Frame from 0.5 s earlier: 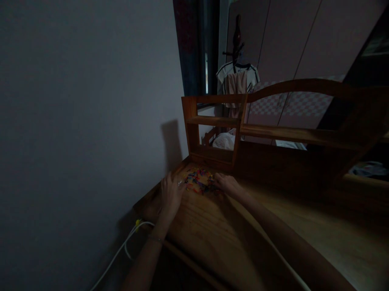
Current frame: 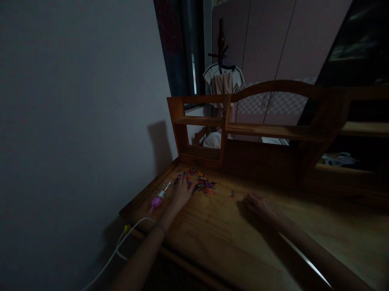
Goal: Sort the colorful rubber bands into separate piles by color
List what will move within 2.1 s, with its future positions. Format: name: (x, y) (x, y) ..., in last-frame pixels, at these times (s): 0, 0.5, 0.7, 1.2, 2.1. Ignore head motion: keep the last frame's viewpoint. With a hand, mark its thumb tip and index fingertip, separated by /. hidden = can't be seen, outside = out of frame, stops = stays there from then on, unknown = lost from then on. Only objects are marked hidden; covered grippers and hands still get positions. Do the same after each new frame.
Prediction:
pile of colorful rubber bands: (249, 201) (256, 211) (262, 214) (269, 214) (269, 214)
left hand: (195, 183)/(187, 175) (194, 172)/(191, 168) (195, 171)/(194, 170) (206, 176)/(212, 179) (221, 183)/(227, 186)
right hand: (246, 203)/(246, 203) (257, 218)/(254, 207) (270, 216)/(265, 206) (291, 211)/(284, 206) (288, 212)/(281, 208)

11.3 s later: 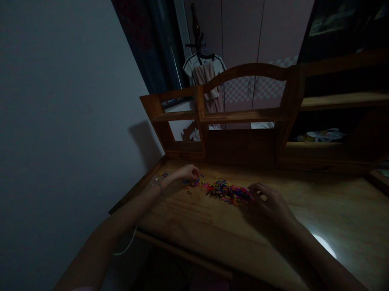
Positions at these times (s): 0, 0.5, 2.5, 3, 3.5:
clear bottle with purple cap: (155, 182) (155, 182) (155, 182) (163, 190) (172, 200)

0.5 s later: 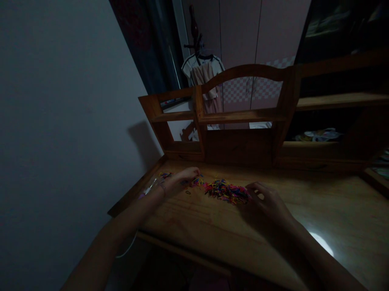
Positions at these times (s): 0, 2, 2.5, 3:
clear bottle with purple cap: (148, 190) (148, 190) (159, 194) (171, 198)

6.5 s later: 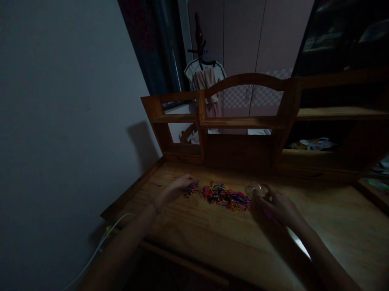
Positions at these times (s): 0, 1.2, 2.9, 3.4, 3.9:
left hand: (197, 182)/(196, 184) (188, 176)/(187, 174) (162, 173)/(160, 171) (183, 177)/(185, 177) (174, 182)/(173, 181)

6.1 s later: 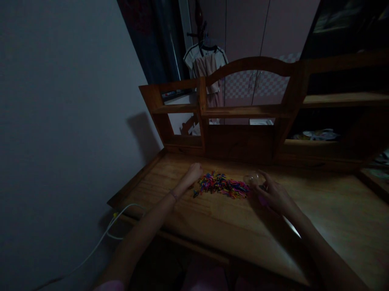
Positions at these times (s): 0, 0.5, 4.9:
clear bottle with purple cap: (256, 186) (262, 191) (266, 198)
right hand: (256, 184)/(259, 173) (267, 171)/(266, 171) (316, 222)/(297, 202)

